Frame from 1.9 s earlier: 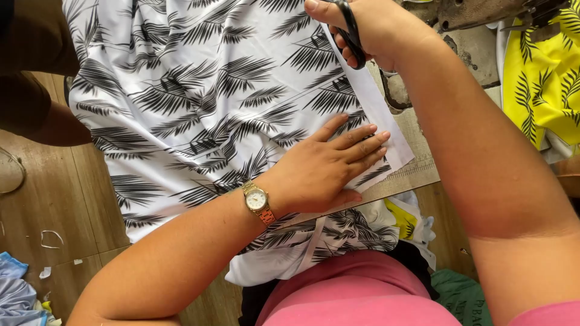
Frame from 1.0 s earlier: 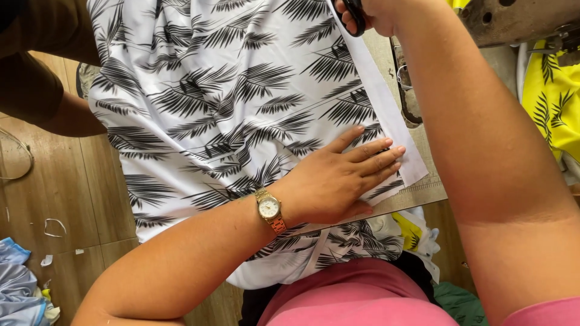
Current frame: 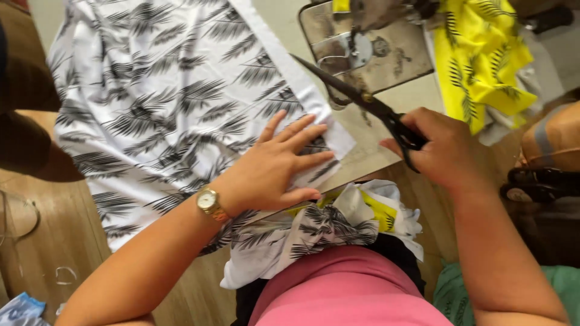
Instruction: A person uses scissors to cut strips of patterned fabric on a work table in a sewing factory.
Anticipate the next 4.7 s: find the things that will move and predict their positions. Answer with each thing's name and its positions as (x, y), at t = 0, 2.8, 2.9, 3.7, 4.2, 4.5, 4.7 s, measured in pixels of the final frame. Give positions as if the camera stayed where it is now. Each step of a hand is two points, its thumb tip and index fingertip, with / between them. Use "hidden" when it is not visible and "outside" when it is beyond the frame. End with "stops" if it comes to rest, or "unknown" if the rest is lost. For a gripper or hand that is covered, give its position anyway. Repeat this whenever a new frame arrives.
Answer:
black tailor's scissors: (370, 101) (464, 50) (462, 47) (462, 48) (461, 48) (463, 51) (465, 55)
white fabric with black palm leaf print: (186, 104) (209, 159) (213, 153) (232, 118) (231, 142) (237, 163) (243, 143)
left hand: (322, 196)/(334, 155) (201, 159)/(208, 153) unknown
right hand: (382, 145)/(405, 129) (483, 73)/(487, 85) (482, 73)/(485, 85) (480, 75)/(486, 89) (479, 75)/(482, 88) (478, 82)/(495, 94) (483, 85)/(493, 98)

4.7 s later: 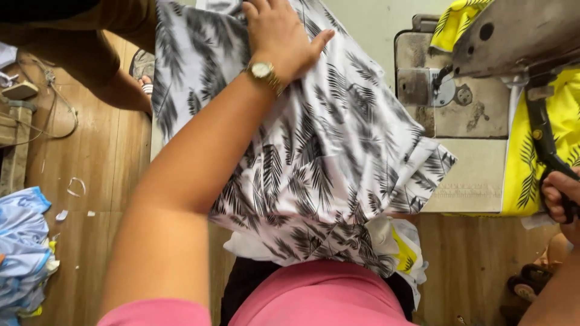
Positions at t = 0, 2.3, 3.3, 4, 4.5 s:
black tailor's scissors: (541, 136) (541, 142) (543, 138) (549, 170) (541, 165)
white fabric with black palm leaf print: (295, 136) hidden (283, 113) hidden hidden
right hand: (547, 172)/(553, 188) (548, 173)/(561, 186) (551, 172)/(557, 188) (552, 193)/(560, 206) (542, 195)/(550, 215)

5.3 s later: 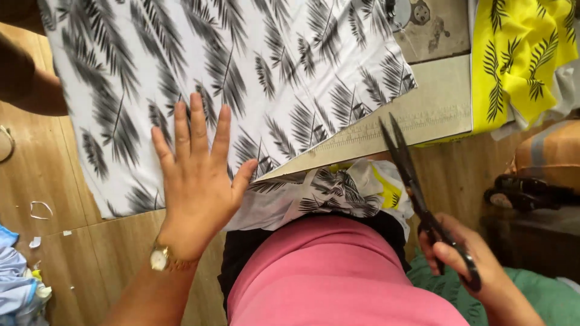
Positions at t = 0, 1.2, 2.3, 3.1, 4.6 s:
black tailor's scissors: (417, 195) (366, 195) (357, 180) (344, 153) (322, 101)
white fabric with black palm leaf print: (217, 81) (214, 92) (210, 91) (209, 85) (215, 62)
left hand: (257, 160)/(225, 102) (295, 163)/(307, 140) (295, 162)/(310, 141) (297, 162)/(310, 142) (299, 99)/(243, 23)
right hand: (437, 247)/(424, 243) (389, 246)/(385, 240) (365, 225)/(378, 227) (353, 196)/(369, 202) (328, 135)/(343, 143)

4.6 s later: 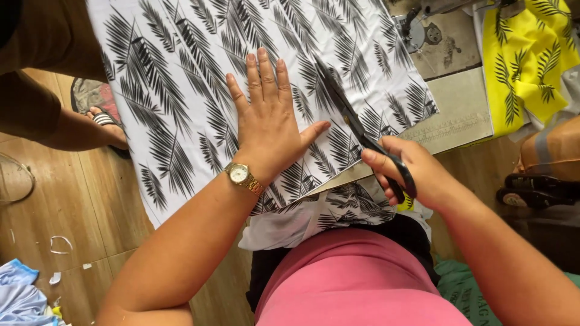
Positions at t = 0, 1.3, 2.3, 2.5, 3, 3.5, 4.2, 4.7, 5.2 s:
black tailor's scissors: (353, 122) (405, 94) (405, 190) (411, 186) (418, 131) (402, 192) (375, 165) (367, 145) (359, 129)
white fabric with black palm leaf print: (254, 95) (259, 104) (274, 118) (274, 116) (272, 103) (263, 103) (267, 100) stops
left hand: (333, 122)/(278, 59) (323, 116)/(283, 61) (296, 101)/(259, 51) (284, 101)/(250, 49) (294, 107)/(257, 53) (305, 126)/(261, 56) stops
right hand: (363, 154)/(375, 160) (402, 158)/(422, 137) (435, 235)/(440, 237) (432, 234)/(447, 229) (417, 186)/(440, 156) (433, 240)/(438, 242) (386, 205)/(399, 205) (381, 184)/(402, 188) (373, 165)/(393, 173)

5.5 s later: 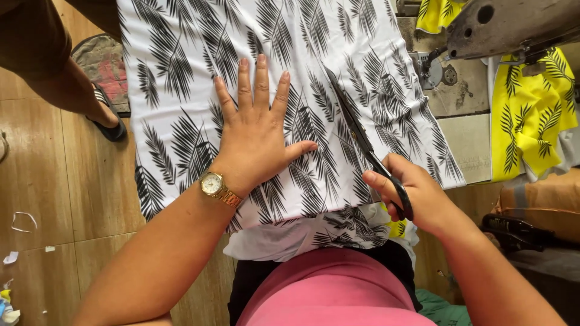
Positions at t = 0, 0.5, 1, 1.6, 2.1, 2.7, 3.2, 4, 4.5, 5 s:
black tailor's scissors: (362, 140) (351, 113) (341, 92) (332, 70) (327, 55) (336, 51) (336, 41) (326, 17) (318, 10) (346, 61)
white fabric with black palm leaf print: (285, 109) (283, 111) (284, 113) (280, 115) (274, 117) (273, 115) (274, 116) (269, 104) (266, 101) (260, 87)
left hand: (320, 145)/(287, 69) (321, 147)/(284, 68) (321, 147)/(281, 68) (321, 149)/(281, 68) (320, 149)/(280, 70) (320, 150)/(280, 69) (320, 151)/(279, 70) (321, 151)/(279, 69) (321, 152)/(279, 70) (315, 148)/(273, 62)
right hand: (366, 175)/(390, 183) (355, 143)/(375, 155) (345, 114)/(358, 132) (330, 84)/(346, 105) (311, 48)/(327, 77) (302, 29)/(321, 58) (299, 11)/(321, 34) outside/(312, 9) outside unknown

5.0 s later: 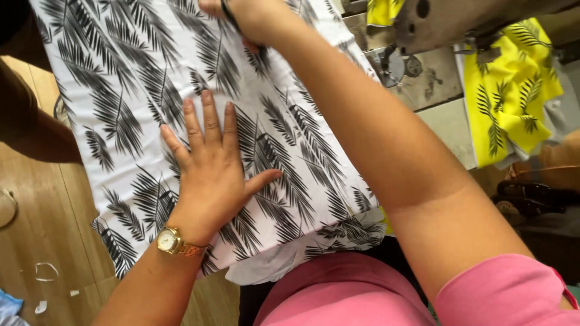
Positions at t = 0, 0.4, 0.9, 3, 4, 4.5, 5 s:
black tailor's scissors: (303, 76) (339, 128) (432, 144) (555, 190) (419, 136) (379, 143) (464, 218)
white fabric with black palm leaf print: (213, 127) (232, 126) (231, 122) (199, 164) (259, 142) (286, 133) hidden
left hand: (285, 174)/(221, 99) (274, 157)/(217, 97) (249, 94)/(213, 92) (352, 145)/(326, 95) unknown

